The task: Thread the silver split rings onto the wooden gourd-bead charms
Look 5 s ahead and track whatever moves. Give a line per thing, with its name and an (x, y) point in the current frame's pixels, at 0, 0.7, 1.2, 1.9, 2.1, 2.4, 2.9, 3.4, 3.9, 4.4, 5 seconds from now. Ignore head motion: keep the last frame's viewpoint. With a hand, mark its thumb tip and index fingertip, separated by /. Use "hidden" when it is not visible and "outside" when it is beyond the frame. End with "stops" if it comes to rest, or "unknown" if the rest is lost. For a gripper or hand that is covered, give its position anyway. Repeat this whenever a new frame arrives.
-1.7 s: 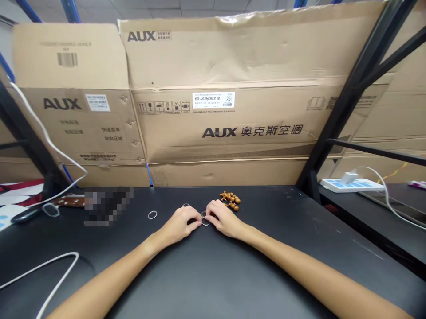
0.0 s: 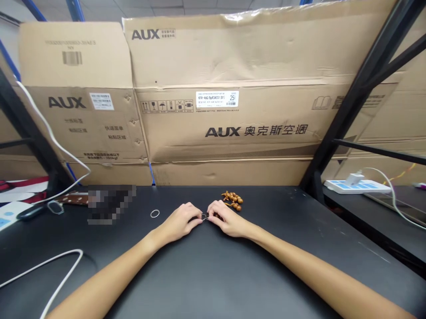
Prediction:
wooden gourd-bead charm: hidden hidden (221, 217) (215, 213) (215, 213) (216, 216) (218, 216) (214, 214) (212, 216) (216, 211) (215, 211)
left hand: (202, 220)/(202, 223) (204, 221)/(206, 226) (191, 211)/(189, 214) (204, 222)/(206, 219) (205, 222)/(206, 215) (206, 223)/(206, 219) (204, 217)/(202, 212) stops
right hand: (210, 217)/(212, 221) (206, 220)/(212, 220) (213, 220)/(215, 214) (212, 208)/(209, 207) (211, 207)/(206, 206) (210, 209)/(210, 207) (212, 207)/(209, 206) (211, 207)/(213, 209) (209, 210)/(211, 212) (211, 212)/(210, 210) (211, 205)/(212, 212)

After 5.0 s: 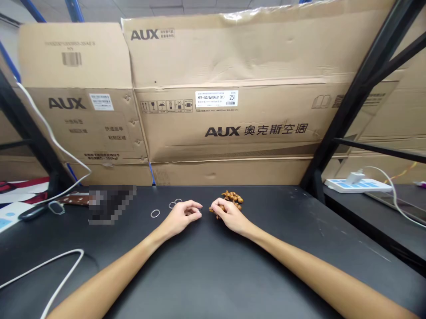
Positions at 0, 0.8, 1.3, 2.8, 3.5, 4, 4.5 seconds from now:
wooden gourd-bead charm: (215, 211) (211, 209) (212, 213) (208, 216) stops
left hand: (203, 214)/(203, 209) (204, 214)/(203, 210) (205, 215)/(203, 215) (204, 213)/(205, 215) (206, 216)/(206, 221) stops
right hand: (211, 205)/(212, 212) (211, 209)/(210, 208) (211, 211)/(208, 208) (211, 214)/(209, 218) (209, 208)/(211, 212) (207, 211)/(210, 211) (207, 212)/(206, 212)

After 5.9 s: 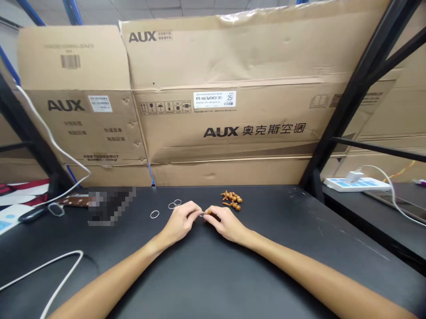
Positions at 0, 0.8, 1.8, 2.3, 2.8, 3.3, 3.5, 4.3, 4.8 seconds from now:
silver split ring: (202, 214) (204, 215) (203, 216) (203, 217) (203, 218) (204, 218) (203, 217) (200, 206) (199, 187)
wooden gourd-bead charm: (208, 213) (208, 213) (207, 215) (206, 218) (206, 222) (207, 221) (206, 222) (204, 207) (204, 187)
left hand: (200, 210)/(202, 217) (203, 215)/(204, 219) (205, 220)/(203, 226) (203, 218)/(202, 224) (205, 223)/(204, 228) (205, 223)/(205, 225) (204, 220)/(204, 224) (203, 222)/(204, 219) (202, 222)/(205, 211)
right hand: (205, 216)/(207, 222) (207, 215)/(207, 218) (206, 220)/(207, 223) (207, 218)/(207, 221) (207, 220)/(208, 225) (208, 216)/(209, 221) (207, 218)/(208, 223) (208, 219)/(207, 218) (208, 220)/(205, 207)

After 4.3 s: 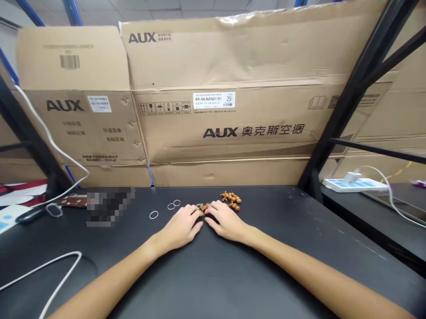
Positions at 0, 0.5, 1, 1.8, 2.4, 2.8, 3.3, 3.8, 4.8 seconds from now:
silver split ring: (199, 206) (198, 187) stops
wooden gourd-bead charm: (204, 207) (203, 187) stops
wooden gourd-bead charm: (234, 206) (234, 206) (234, 206) (234, 206) (220, 203) (209, 211) (208, 205) (206, 215) (205, 218)
right hand: (207, 219)/(206, 218) (207, 220)/(205, 208) unknown

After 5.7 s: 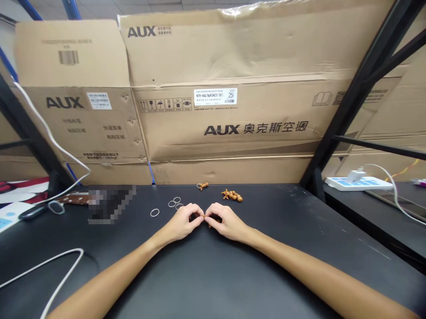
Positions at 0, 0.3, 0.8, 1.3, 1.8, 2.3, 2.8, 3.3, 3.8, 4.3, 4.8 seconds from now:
silver split ring: (180, 206) (180, 206) (180, 206) (185, 209) (191, 211) (197, 213) (199, 211) (201, 212) stops
left hand: (203, 217)/(204, 219) (203, 218)/(205, 221) (204, 220)/(204, 221) (192, 212)/(190, 211) (197, 216)/(202, 209) (195, 213)/(197, 218) (198, 208)/(200, 213) (201, 211)/(200, 217) (204, 211)/(204, 214) (206, 211)/(205, 215) (206, 212)/(205, 217)
right hand: (207, 219)/(206, 221) (208, 218)/(208, 221) (208, 214)/(210, 219) (209, 212)/(212, 217) stops

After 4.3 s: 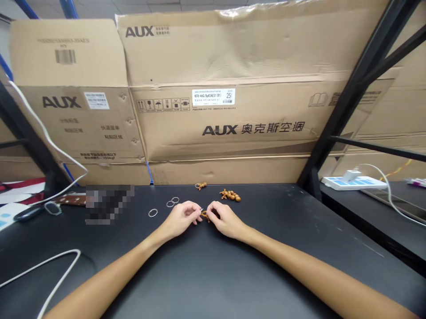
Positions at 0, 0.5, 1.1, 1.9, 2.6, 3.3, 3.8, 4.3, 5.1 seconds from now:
wooden gourd-bead charm: (206, 215) (206, 214) (206, 215) (206, 215) (206, 217) (207, 223) (206, 224) (209, 224) (209, 226)
left hand: (204, 211)/(203, 215) (203, 211)/(202, 217) (204, 212)/(205, 218) (205, 214)/(205, 223) (205, 214)/(205, 222) (205, 218)/(202, 225) (204, 216)/(202, 222) stops

